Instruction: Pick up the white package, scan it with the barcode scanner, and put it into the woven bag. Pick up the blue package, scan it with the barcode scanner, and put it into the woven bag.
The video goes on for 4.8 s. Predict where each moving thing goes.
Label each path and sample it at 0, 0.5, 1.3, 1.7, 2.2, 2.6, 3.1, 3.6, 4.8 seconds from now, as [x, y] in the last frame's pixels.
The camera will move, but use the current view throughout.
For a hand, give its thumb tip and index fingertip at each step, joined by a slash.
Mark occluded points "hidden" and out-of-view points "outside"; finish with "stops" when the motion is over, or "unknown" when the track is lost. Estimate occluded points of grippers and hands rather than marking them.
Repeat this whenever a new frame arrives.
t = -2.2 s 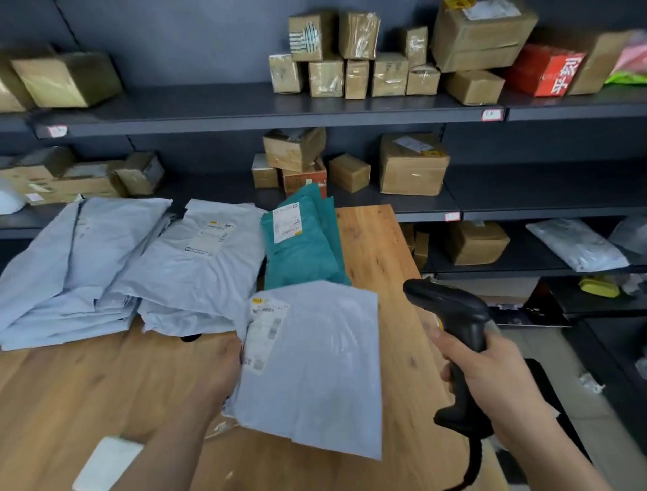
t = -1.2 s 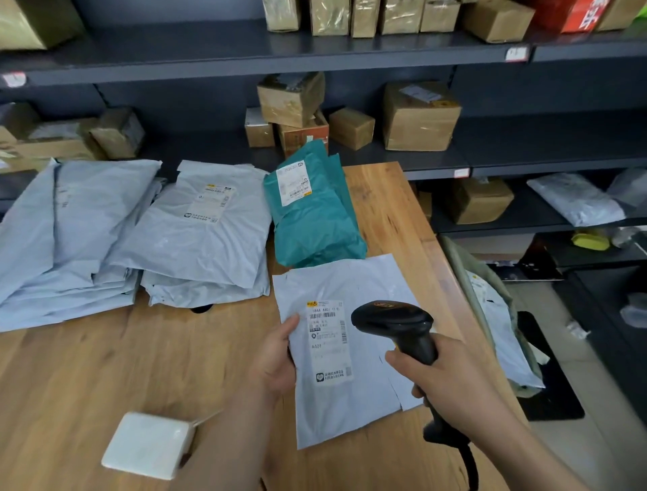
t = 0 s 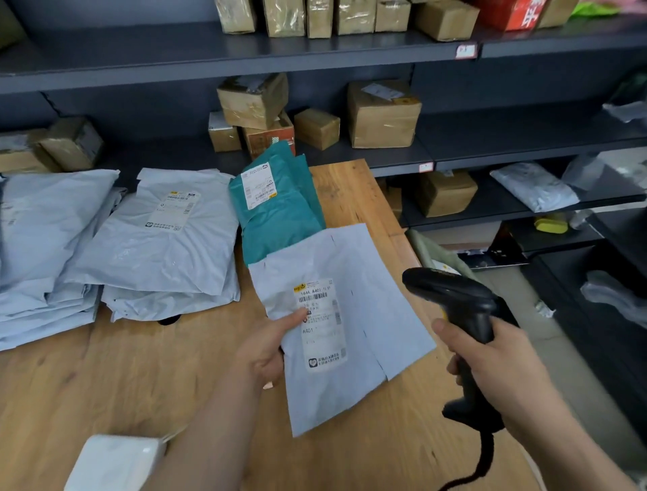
black barcode scanner: [465, 319] outside [593, 274] [567, 278] [587, 251] [508, 219] [451, 232] [437, 260] [453, 327]
white plastic mailer package: [336, 322] [481, 270] [465, 313] [459, 319] [467, 304] stops
teal plastic mailer package: [275, 205] [275, 205] [275, 205] [275, 205] [275, 205] [281, 204] [308, 264] [313, 324] [363, 288]
left hand: [309, 314]/[314, 304] [463, 249]/[464, 242] [428, 297]/[419, 297] [421, 305]/[415, 307] [466, 249]/[450, 256] [326, 232]/[274, 219] [356, 291]/[337, 275] [300, 298]/[266, 269] [358, 310]/[350, 287]
right hand: [432, 321]/[449, 341] [632, 270]/[645, 295] [571, 275]/[579, 289] [547, 279]/[556, 292] [564, 256]/[573, 269] [484, 230]/[497, 248] [426, 241]/[441, 261] [415, 269]/[430, 283] [429, 339]/[445, 354]

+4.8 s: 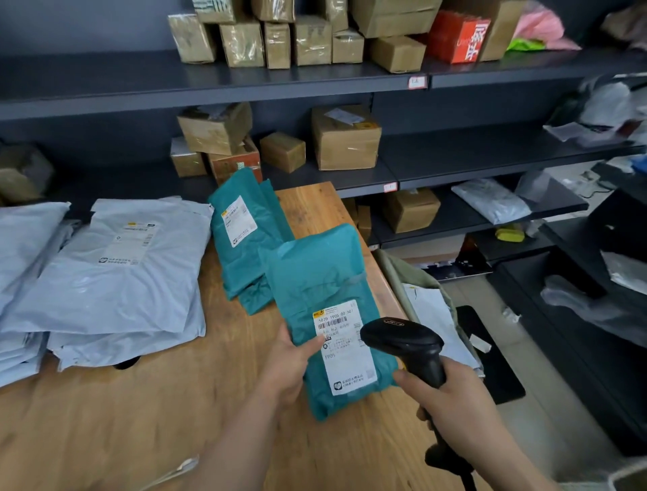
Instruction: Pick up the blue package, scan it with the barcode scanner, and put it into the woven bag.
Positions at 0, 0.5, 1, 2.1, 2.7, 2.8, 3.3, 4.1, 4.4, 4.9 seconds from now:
black barcode scanner: [414, 356] [414, 359] [423, 362] [625, 285] [536, 303] [530, 305] [535, 289] [380, 246] [360, 259] [367, 282]
teal plastic mailer package: [329, 319] [327, 319] [331, 323] [472, 293] [427, 327] [426, 329] [427, 309] stops
teal plastic mailer package: [246, 231] [246, 231] [246, 231] [246, 231] [246, 231] [246, 231] [246, 231] [248, 237] [268, 253] [304, 302]
teal plastic mailer package: [276, 218] [276, 218] [276, 218] [276, 218] [276, 218] [276, 218] [276, 218] [276, 218] [291, 230] [316, 244]
left hand: [326, 339]/[317, 316] [325, 339]/[316, 314] [328, 340]/[317, 315] [462, 298]/[452, 287] [423, 330]/[413, 327] [420, 331]/[412, 329] [424, 303]/[428, 302] [263, 283]/[243, 260] [273, 302]/[270, 288] [279, 279]/[271, 290]
right hand: [393, 370]/[408, 384] [391, 372]/[409, 389] [399, 375]/[419, 393] [598, 292]/[604, 304] [517, 309]/[532, 321] [514, 310]/[526, 322] [518, 298]/[531, 310] [356, 258]/[371, 272] [337, 269]/[349, 281] [345, 292]/[359, 306]

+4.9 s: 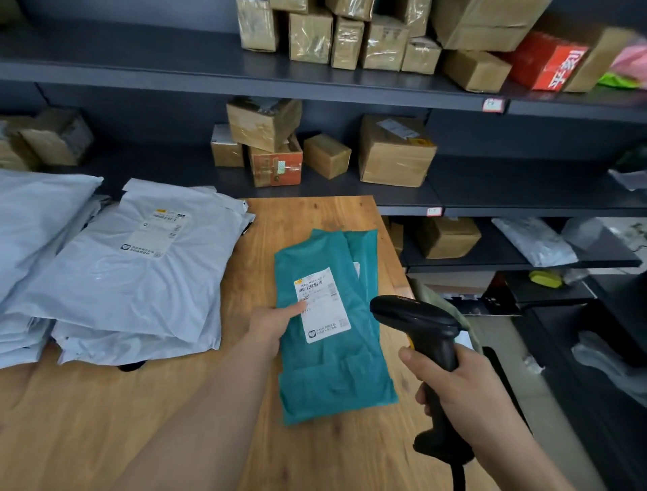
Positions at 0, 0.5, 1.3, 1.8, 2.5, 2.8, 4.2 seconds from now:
black barcode scanner: [429, 339] [421, 360] [435, 384] outside outside [599, 366] [541, 320]
teal plastic mailer package: [329, 326] [310, 326] [313, 347] [415, 336] [491, 380] [457, 373] [481, 355]
teal plastic mailer package: [362, 265] [362, 265] [362, 265] [362, 265] [362, 265] [362, 265] [363, 311]
left hand: [311, 301]/[299, 310] [297, 334]/[291, 312] [297, 340]/[298, 326] [397, 314]/[395, 304] [470, 357]/[471, 359] [441, 358]/[431, 355] [355, 303]/[313, 290]
right hand: [401, 348]/[413, 366] [394, 380]/[410, 393] [403, 406]/[421, 422] [644, 407]/outside [627, 376]/[638, 394] [578, 369]/[586, 384] [514, 331]/[527, 353]

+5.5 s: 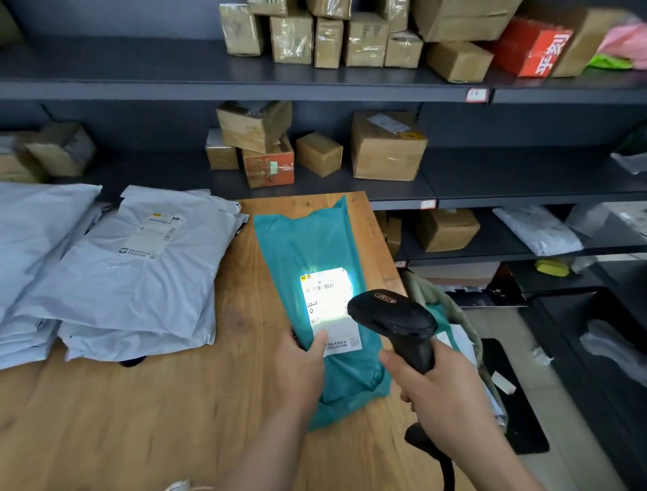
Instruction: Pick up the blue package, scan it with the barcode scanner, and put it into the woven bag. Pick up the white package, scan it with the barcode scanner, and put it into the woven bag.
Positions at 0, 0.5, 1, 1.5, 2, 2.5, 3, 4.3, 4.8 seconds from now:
black barcode scanner: [406, 334] [412, 332] [633, 344] [646, 332] [591, 339] [579, 336] [604, 319] [305, 323] [339, 330]
teal plastic mailer package: [323, 309] [325, 307] [410, 308] [467, 372] [449, 362] [446, 363] [462, 368] stops
white plastic mailer package: [139, 260] [139, 260] [139, 260] [139, 260] [139, 260] [139, 260] [139, 260] [257, 336] [290, 350]
left hand: [323, 331]/[314, 327] [324, 331]/[314, 323] [407, 312]/[399, 305] [453, 360]/[453, 362] [439, 364]/[430, 364] [432, 364]/[419, 365] [468, 316]/[451, 297] [264, 370]/[254, 347] [252, 322]/[210, 309]
right hand: [380, 347]/[395, 364] [385, 349]/[403, 370] [581, 345]/[592, 366] [615, 332]/[624, 354] [569, 341]/[580, 359] [560, 341]/[566, 356] [576, 328]/[589, 345] [280, 336]/[295, 356] [316, 339]/[329, 354]

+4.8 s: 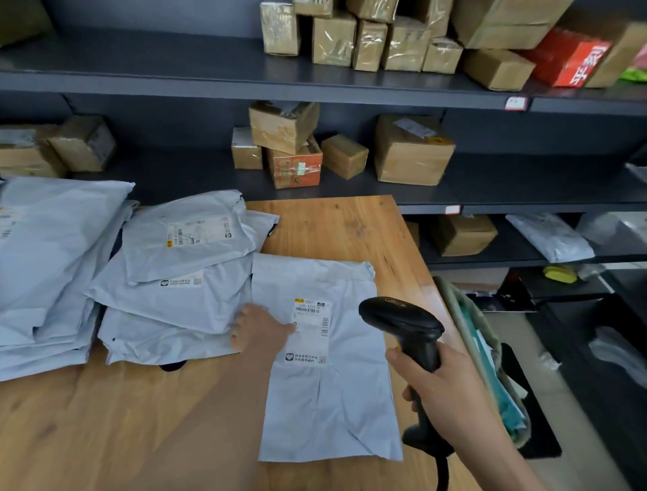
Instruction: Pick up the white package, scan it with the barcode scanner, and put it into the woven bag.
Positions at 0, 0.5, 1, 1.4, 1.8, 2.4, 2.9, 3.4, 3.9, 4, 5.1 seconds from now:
black barcode scanner: [412, 339] [414, 355] [428, 389] [443, 406] [565, 403] outside [642, 339] [589, 337] [587, 335] [584, 337] [589, 343]
white plastic mailer package: [323, 354] [315, 355] [315, 371] [321, 379] [343, 359] [521, 339] [493, 361] [477, 369] [493, 366] [488, 367] [492, 372]
left hand: [294, 327]/[249, 313] [289, 334]/[293, 324] [285, 355]/[289, 334] [290, 361]/[297, 339] [307, 334]/[314, 319] [507, 315]/[503, 308] [475, 345]/[474, 347] [447, 361]/[438, 361] [461, 362]/[453, 323] [454, 363]/[447, 324] [485, 375]/[451, 348]
right hand: [390, 348]/[402, 364] [388, 371]/[403, 388] [401, 412]/[419, 431] [412, 432]/[432, 457] [524, 419]/[544, 438] outside [624, 346]/[638, 361] [574, 344]/[588, 354] [574, 342]/[582, 350] [571, 344]/[578, 352] [574, 352]/[588, 362]

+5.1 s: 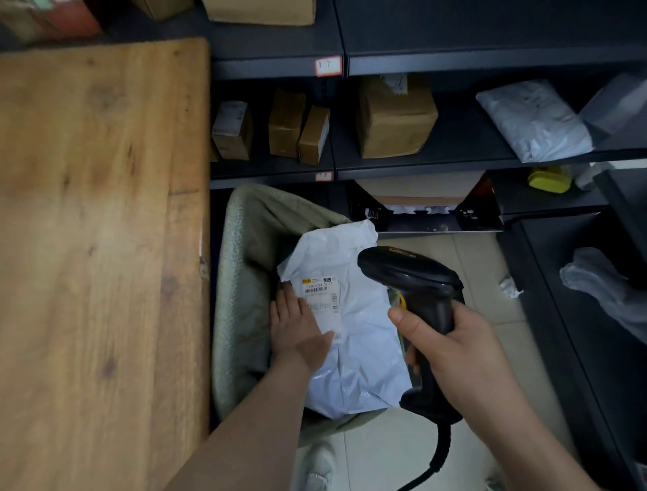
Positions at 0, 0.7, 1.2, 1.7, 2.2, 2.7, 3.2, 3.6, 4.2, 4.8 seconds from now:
black barcode scanner: [423, 294] hidden hidden outside hidden hidden hidden outside outside hidden
white plastic mailer package: [346, 319] [295, 311] stops
left hand: [334, 324]/[296, 287] outside outside outside outside outside outside outside outside outside

